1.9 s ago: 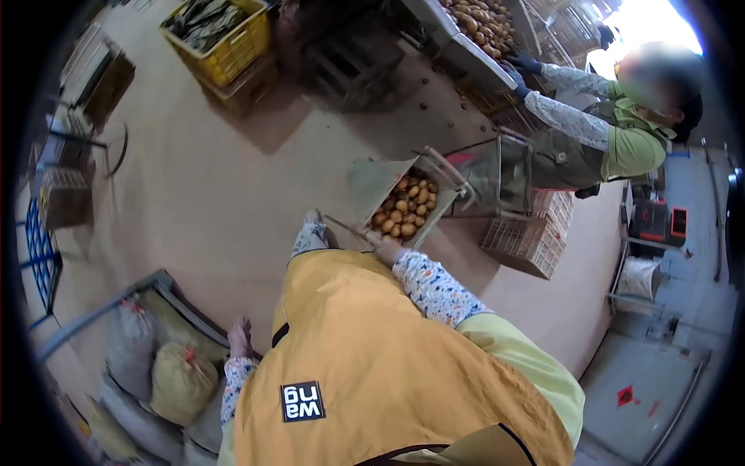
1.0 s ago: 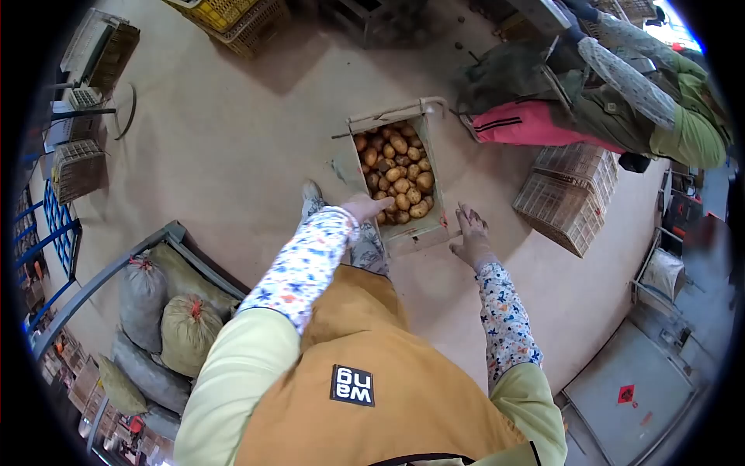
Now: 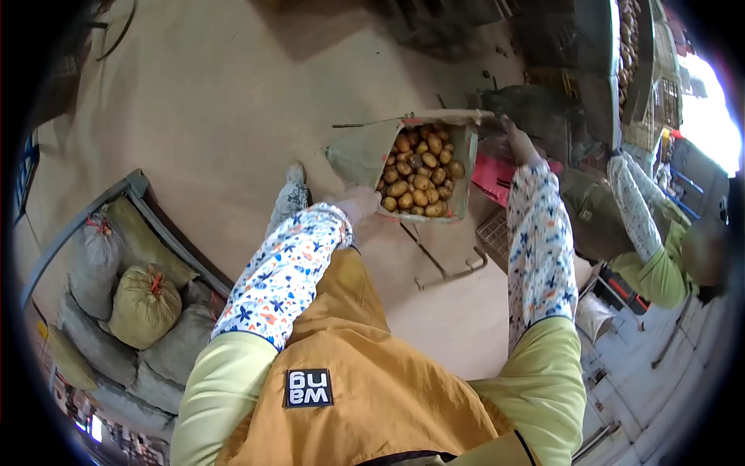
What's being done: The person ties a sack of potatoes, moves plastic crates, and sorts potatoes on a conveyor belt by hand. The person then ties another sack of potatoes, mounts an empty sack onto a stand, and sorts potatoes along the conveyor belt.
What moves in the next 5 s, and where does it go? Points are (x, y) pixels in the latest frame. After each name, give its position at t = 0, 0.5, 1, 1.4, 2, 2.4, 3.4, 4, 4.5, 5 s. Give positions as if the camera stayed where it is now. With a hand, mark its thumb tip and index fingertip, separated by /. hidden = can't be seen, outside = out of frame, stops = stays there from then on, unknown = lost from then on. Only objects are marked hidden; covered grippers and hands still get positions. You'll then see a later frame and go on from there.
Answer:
grey-green sack of potatoes: (410, 168) (409, 177) (406, 162) (401, 156) (265, 237) (208, 266) (211, 280) (191, 291) (175, 331) (176, 337)
left hand: (375, 198)/(368, 200) (384, 198)/(370, 204) (368, 192)/(361, 192) (369, 192)/(365, 187) (275, 316)/(275, 313) (235, 305)/(238, 303) (232, 337)/(234, 331) (219, 332)/(224, 330) (193, 368)/(195, 364) (200, 359)/(200, 356)
right hand: (498, 129)/(493, 133) (484, 102)/(483, 103) (443, 198)/(442, 198) (440, 203)/(440, 201) (308, 229)/(313, 228) (208, 236)/(208, 228) (198, 264)/(193, 249) (159, 283)/(158, 277) (121, 391)/(126, 386) (152, 364)/(156, 361)

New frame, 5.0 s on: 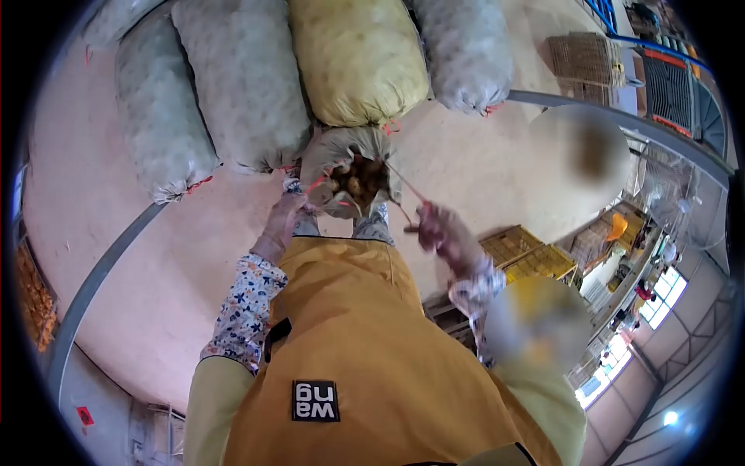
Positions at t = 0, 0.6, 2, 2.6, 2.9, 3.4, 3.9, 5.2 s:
left hand: (299, 193)/(303, 195) (340, 227)/(329, 194) (348, 211)/(341, 187) (284, 192)/(277, 198) (341, 203)/(341, 207) (305, 238)/(298, 237) (349, 161)/(350, 146) (349, 179)/(348, 171)
right hand: (416, 221)/(409, 223) (351, 216)/(347, 212) (346, 189)/(352, 199) (385, 139)/(389, 132) (368, 170)/(365, 173) (372, 140)/(376, 146) (368, 153)/(364, 168) (355, 168)/(355, 166)

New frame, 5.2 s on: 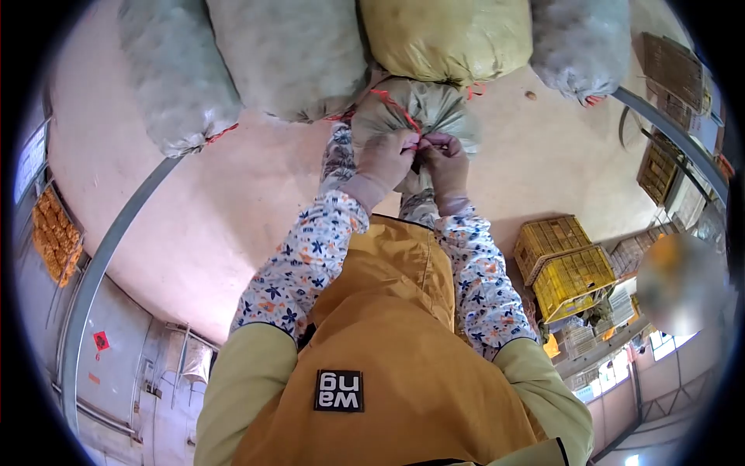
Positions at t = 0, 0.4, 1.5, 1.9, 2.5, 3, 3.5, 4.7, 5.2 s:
grey-green sack of potatoes: (416, 122) (421, 125) (406, 131) (425, 128) (412, 149) stops
single potato: (530, 96) (530, 96) (530, 96) (530, 96) (530, 96) (471, 114) (459, 318) hidden (520, 401)
left hand: (414, 155)/(414, 144) (403, 137)/(398, 110) (402, 168)/(391, 169) (549, 91)/(568, 59) (625, 80)/(625, 61) (615, 77)/(628, 74) (514, 197)/(521, 183) (531, 327)/(543, 324) (536, 307)/(537, 306)
right hand: (424, 141)/(424, 137) (417, 153)/(416, 143) (433, 119)/(434, 115) (440, 143)/(473, 124) (518, 132)/(519, 126) (472, 114)/(465, 110) (462, 310)/(461, 306) (508, 403)/(512, 408) (516, 399)/(516, 400)

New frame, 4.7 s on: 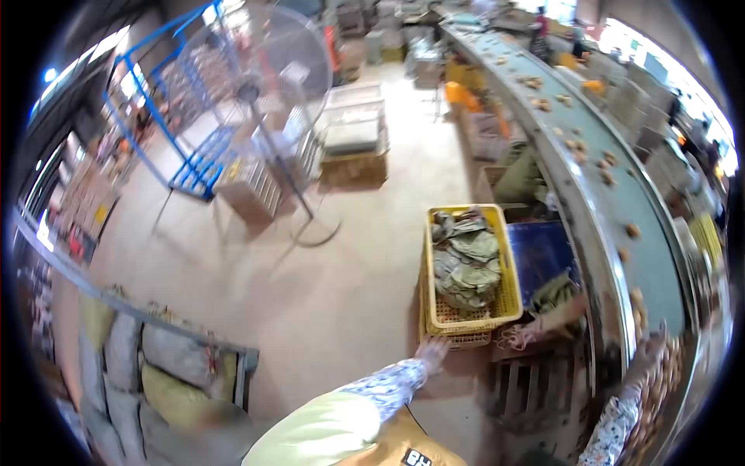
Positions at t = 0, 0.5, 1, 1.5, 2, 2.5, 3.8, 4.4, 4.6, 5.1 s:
single potato: hidden (636, 323) (634, 307) (632, 314) hidden hidden hidden hidden hidden hidden
empty olive-yellow sack with red drawstring: (475, 248) (475, 248) (488, 254) (496, 299) (412, 425) (330, 463) outside outside outside outside
left hand: (440, 371)/(446, 344) (459, 341)/(471, 331) (477, 260)/(478, 267) (453, 294)/(460, 300) (325, 429)/(338, 426) (265, 398)/(269, 397) (202, 464)/(198, 454) outside outside outside
right hand: (645, 346)/(660, 327) (636, 331)/(641, 323) (637, 315)/(640, 308) (626, 311)/(634, 308) (447, 417)/(441, 407) outside unknown

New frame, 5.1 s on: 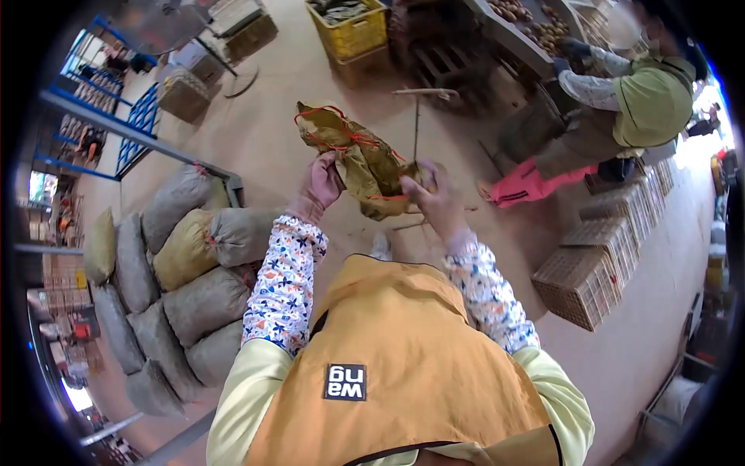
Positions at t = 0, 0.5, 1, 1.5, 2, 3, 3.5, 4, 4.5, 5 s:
empty olive-yellow sack with red drawstring: (361, 161) (395, 121) (389, 125) (398, 148) (389, 121) (415, 150) (418, 113) (414, 113) (422, 141) (424, 158)
left hand: (339, 160)/(353, 152) (379, 140)/(385, 136) (354, 122)/(363, 123) (377, 150)/(382, 143) (389, 164)/(393, 165) (388, 173)/(389, 170) (385, 136)/(384, 133) (383, 124)/(387, 122) (391, 180)/(387, 179) (398, 206)/(390, 210)
right hand: (402, 185)/(403, 174) (405, 140)/(405, 140) (425, 166)/(426, 167) (440, 150)/(439, 141) (418, 150)/(419, 127) (454, 169)/(450, 167) (454, 121)/(448, 117) (449, 123)/(451, 128) (461, 183)/(465, 182) (465, 210)/(473, 209)

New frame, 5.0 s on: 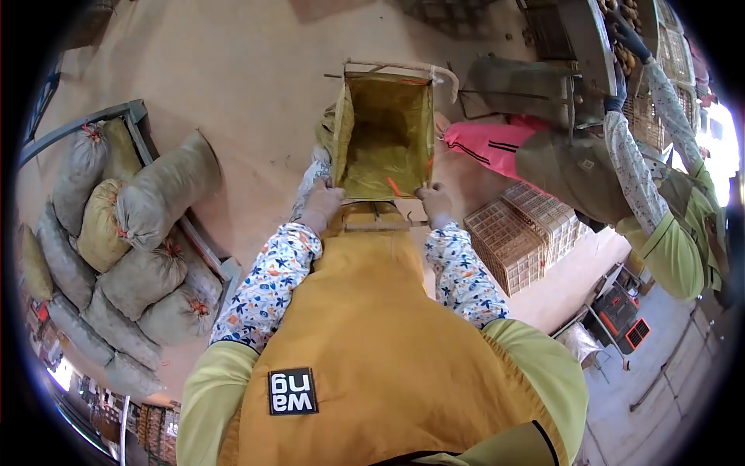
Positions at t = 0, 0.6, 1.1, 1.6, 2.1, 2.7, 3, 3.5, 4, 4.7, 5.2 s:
metal sack stand: (384, 157) (384, 157) (386, 145) (382, 135) (385, 190) (432, 264) (438, 274) stops
empty olive-yellow sack with red drawstring: (384, 134) (384, 157) (384, 131) (383, 127) (386, 193) (438, 276) (437, 280) (441, 287) stops
left hand: (338, 189)/(328, 183) (340, 211)/(341, 210) (344, 190)/(350, 196) (358, 202)/(356, 201) (337, 248)/(340, 248) (255, 276)/(250, 272) (248, 234)/(250, 230) (265, 97)/(264, 100) outside outside unknown
right hand: (418, 192)/(427, 186) (419, 200)/(433, 195) (428, 177)/(432, 183) (418, 184)/(435, 172) (412, 241)/(420, 234) (408, 291)/(405, 286) (415, 295)/(411, 292) (460, 227)/(461, 228) (599, 41)/(605, 39) (577, 1)/(574, 8) outside

